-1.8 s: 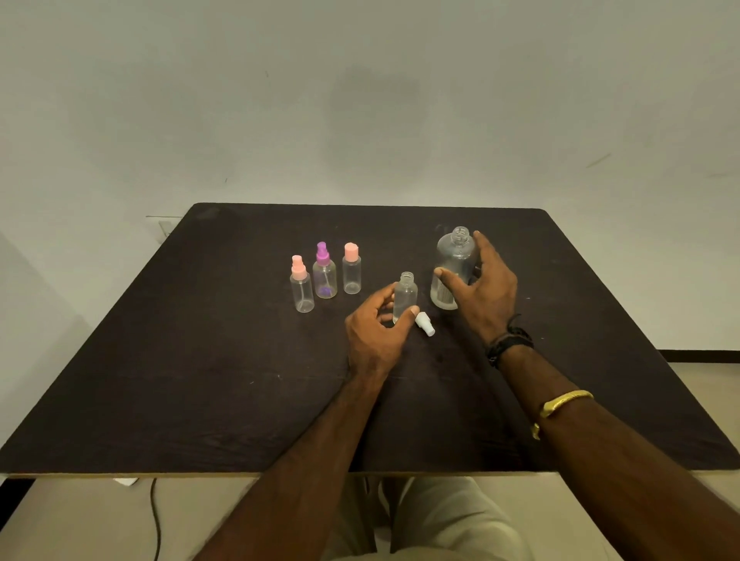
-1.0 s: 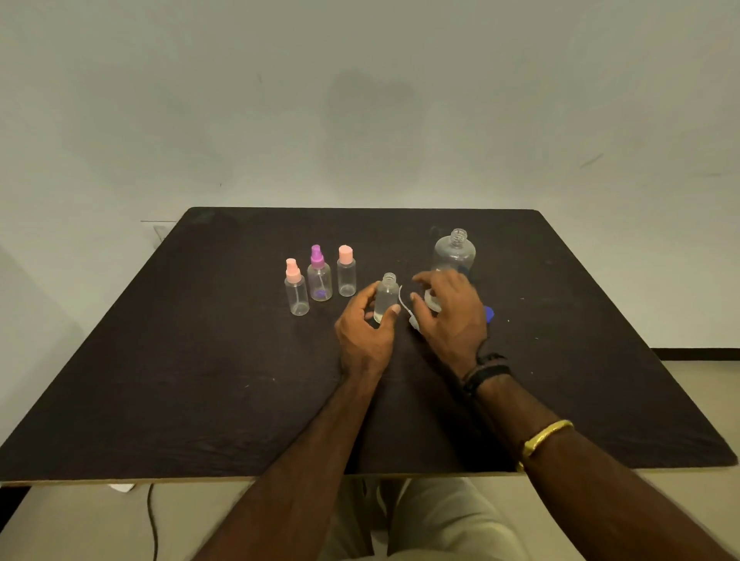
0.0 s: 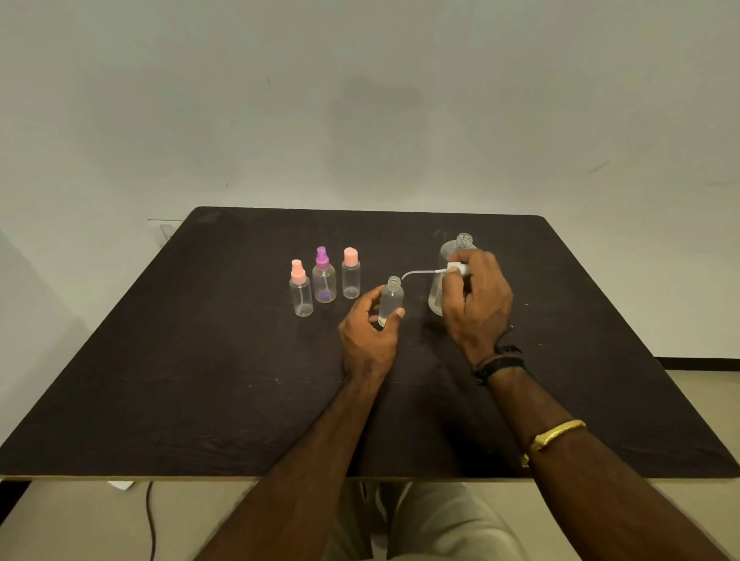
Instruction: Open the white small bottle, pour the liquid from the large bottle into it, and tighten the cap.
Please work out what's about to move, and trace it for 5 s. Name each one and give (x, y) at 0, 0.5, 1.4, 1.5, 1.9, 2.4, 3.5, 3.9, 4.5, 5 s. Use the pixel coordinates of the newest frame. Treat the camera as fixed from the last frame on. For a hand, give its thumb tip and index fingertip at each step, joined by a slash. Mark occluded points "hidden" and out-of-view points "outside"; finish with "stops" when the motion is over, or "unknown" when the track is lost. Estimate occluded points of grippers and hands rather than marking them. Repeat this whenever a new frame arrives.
white spray cap with tube: (457, 268) (428, 266) (406, 278) (405, 275) (401, 274) stops
right hand: (459, 268)/(455, 261) (425, 272)/(432, 251) (404, 287)/(402, 261) (399, 285)/(407, 272) (402, 285)/(399, 250) (402, 284)/(403, 250) (392, 282)/(402, 260) (393, 284)/(404, 269) stops

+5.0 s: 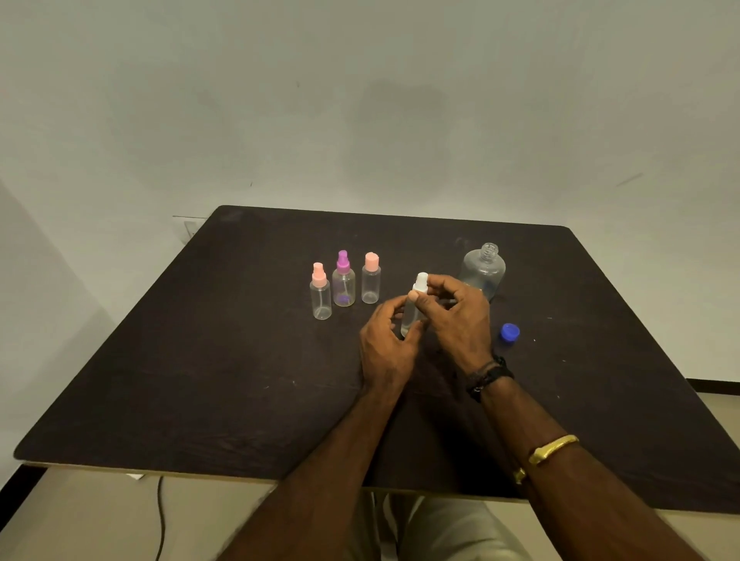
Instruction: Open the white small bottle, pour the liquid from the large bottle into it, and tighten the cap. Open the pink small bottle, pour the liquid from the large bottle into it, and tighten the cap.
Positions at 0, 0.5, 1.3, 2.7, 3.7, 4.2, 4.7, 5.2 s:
small clear bottle for the white spray cap: (412, 313) (405, 286) (398, 276) hidden (400, 277) stops
white spray cap with tube: (421, 283) (413, 258) (402, 249) hidden (403, 251) stops
small clear bottle for the flat pink cap: (370, 286) (370, 286) (370, 286) (376, 283) (424, 321) stops
flat pink cap: (371, 260) (371, 260) (371, 260) (381, 258) (431, 296) stops
left hand: (423, 317)/(408, 298) (391, 306)/(364, 288) (393, 305)/(361, 285) (394, 308)/(367, 284) (422, 322)/(413, 297) (420, 326)/(421, 300) stops
right hand: (416, 291)/(424, 275) (408, 263)/(418, 249) (396, 253)/(406, 243) (381, 254)/(380, 248) (421, 295)/(431, 284) (424, 300)/(432, 287) (423, 292)/(440, 287) (416, 299)/(443, 275)

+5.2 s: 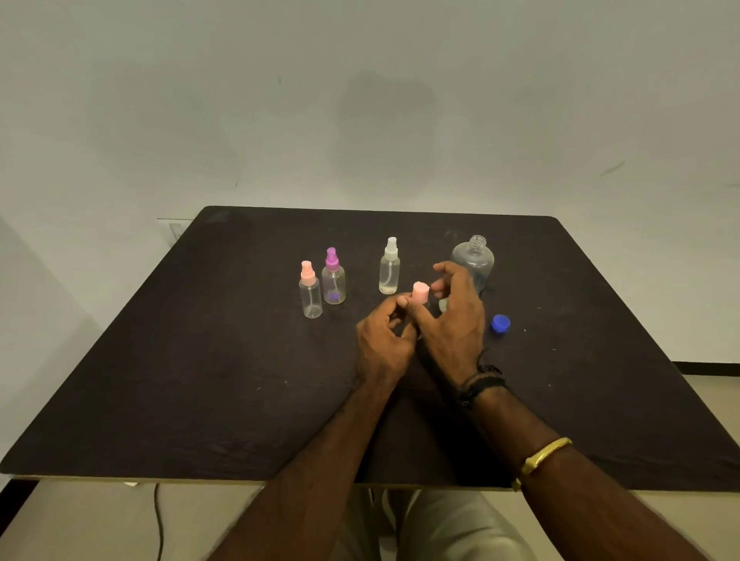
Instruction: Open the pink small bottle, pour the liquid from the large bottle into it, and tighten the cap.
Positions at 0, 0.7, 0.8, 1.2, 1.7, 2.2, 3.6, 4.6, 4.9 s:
large clear bottle: (471, 268) (471, 268) (471, 268) (471, 268) (471, 268) (471, 268) (461, 265) (483, 262) (484, 261)
small clear bottle for the flat pink cap: (410, 318) (411, 317) (412, 313) (415, 312) (422, 317) (422, 311) stops
flat pink cap: (420, 291) (422, 289) (424, 284) (443, 298) (441, 324) stops
left hand: (413, 319)/(411, 296) (415, 318)/(410, 295) (415, 319)/(409, 294) (427, 317)/(411, 292) (431, 329)/(418, 296) stops
right hand: (406, 295)/(433, 269) (421, 288)/(424, 270) (424, 286)/(427, 268) (441, 300)/(443, 287) (434, 325)/(439, 321) (450, 299)/(460, 284) (451, 285)/(471, 241) (471, 281)/(469, 245) (471, 280)/(468, 245)

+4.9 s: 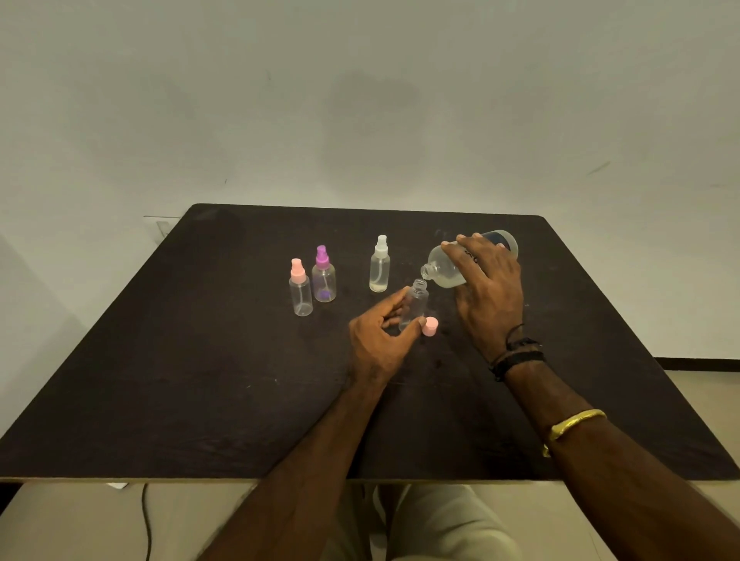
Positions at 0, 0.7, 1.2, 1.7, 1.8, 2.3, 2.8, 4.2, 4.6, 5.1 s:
large clear bottle: (472, 258) (474, 256) (476, 255) (476, 255) (476, 254) (477, 253) (476, 253) (473, 256) (456, 267) (448, 270)
right hand: (460, 277)/(456, 242) (466, 275)/(458, 241) (469, 275)/(459, 241) (469, 274)/(459, 241) (472, 273)/(459, 240) (471, 273)/(460, 238) (472, 272)/(461, 238) (468, 277)/(458, 242) (453, 289)/(457, 246) (436, 275)/(476, 238)

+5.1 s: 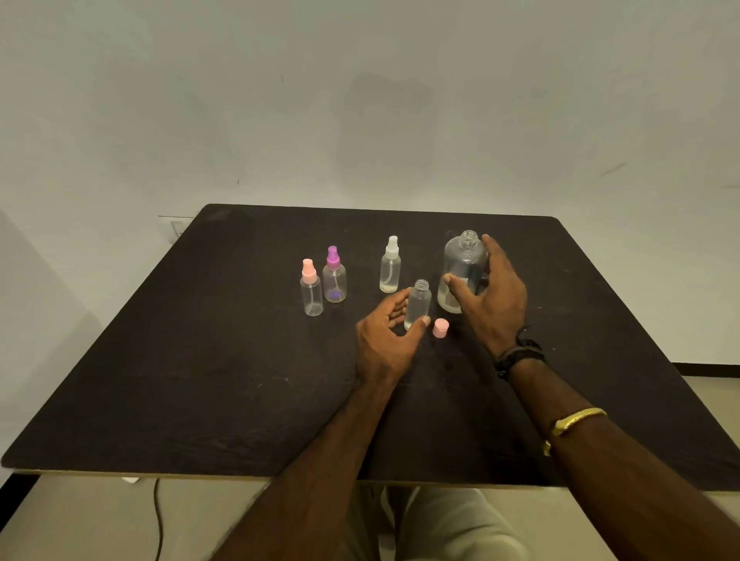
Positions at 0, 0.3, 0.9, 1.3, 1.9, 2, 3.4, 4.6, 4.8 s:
flat pink cap: (441, 329) (441, 329) (441, 329) (441, 324) (437, 276) (428, 275) (416, 279) (414, 280) (410, 279)
left hand: (426, 319)/(407, 287) (427, 318)/(406, 287) (426, 317)/(405, 287) (422, 316)/(402, 285) (422, 318)/(401, 288) (422, 318)/(401, 288) (414, 318)/(401, 289) (416, 315)/(401, 287) (409, 311)/(400, 288)
right hand: (447, 276)/(488, 239) (446, 277)/(485, 242) (454, 274)/(492, 249) (429, 317)/(433, 312) (434, 273)/(438, 265) (427, 273)/(428, 262) (403, 279)/(419, 252) (405, 280)/(419, 276) (403, 280)/(408, 256)

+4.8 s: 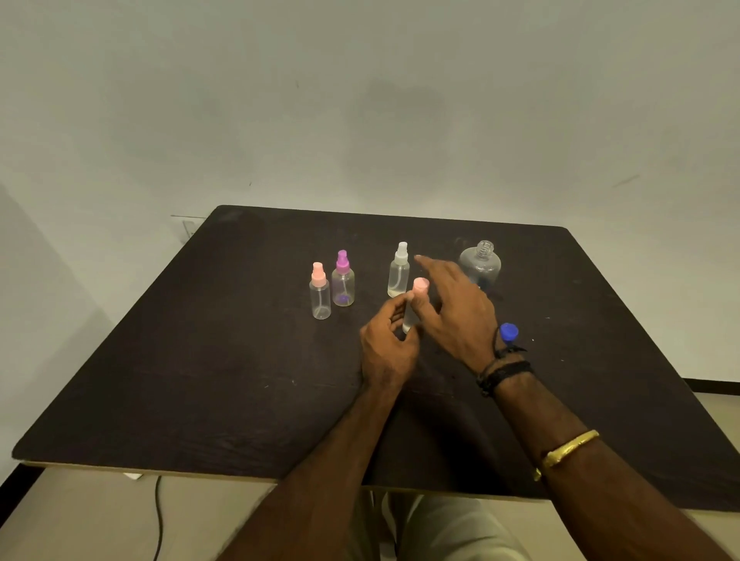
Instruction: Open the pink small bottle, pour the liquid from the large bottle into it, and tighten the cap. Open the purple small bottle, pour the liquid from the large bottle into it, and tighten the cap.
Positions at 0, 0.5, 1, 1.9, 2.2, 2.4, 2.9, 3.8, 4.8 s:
small clear bottle for the flat pink cap: (412, 312) (411, 311) (411, 311) (400, 305) (382, 285) (375, 281) (368, 283) hidden (367, 284)
flat pink cap: (420, 286) (418, 286) (418, 285) (408, 279) (389, 260) (379, 258) (371, 260) hidden (369, 262)
small spray bottle with purple cap: (343, 281) (343, 281) (343, 281) (343, 281) (343, 281) (343, 281) (343, 281) (340, 280) (385, 279)
left hand: (417, 318)/(409, 294) (419, 315)/(409, 293) (419, 319)/(406, 292) (405, 312)/(384, 285) (378, 307)/(358, 287) (370, 313)/(356, 288) (356, 310)/(352, 288) (357, 307)/(364, 300) (397, 304)/(372, 304)
right hand: (412, 286)/(418, 263) (416, 292)/(417, 272) (417, 286)/(415, 277) (401, 295)/(411, 274) (383, 275)/(395, 256) (374, 271)/(387, 258) (366, 275)/(378, 262) (343, 257)/(344, 242) (396, 258)/(401, 237)

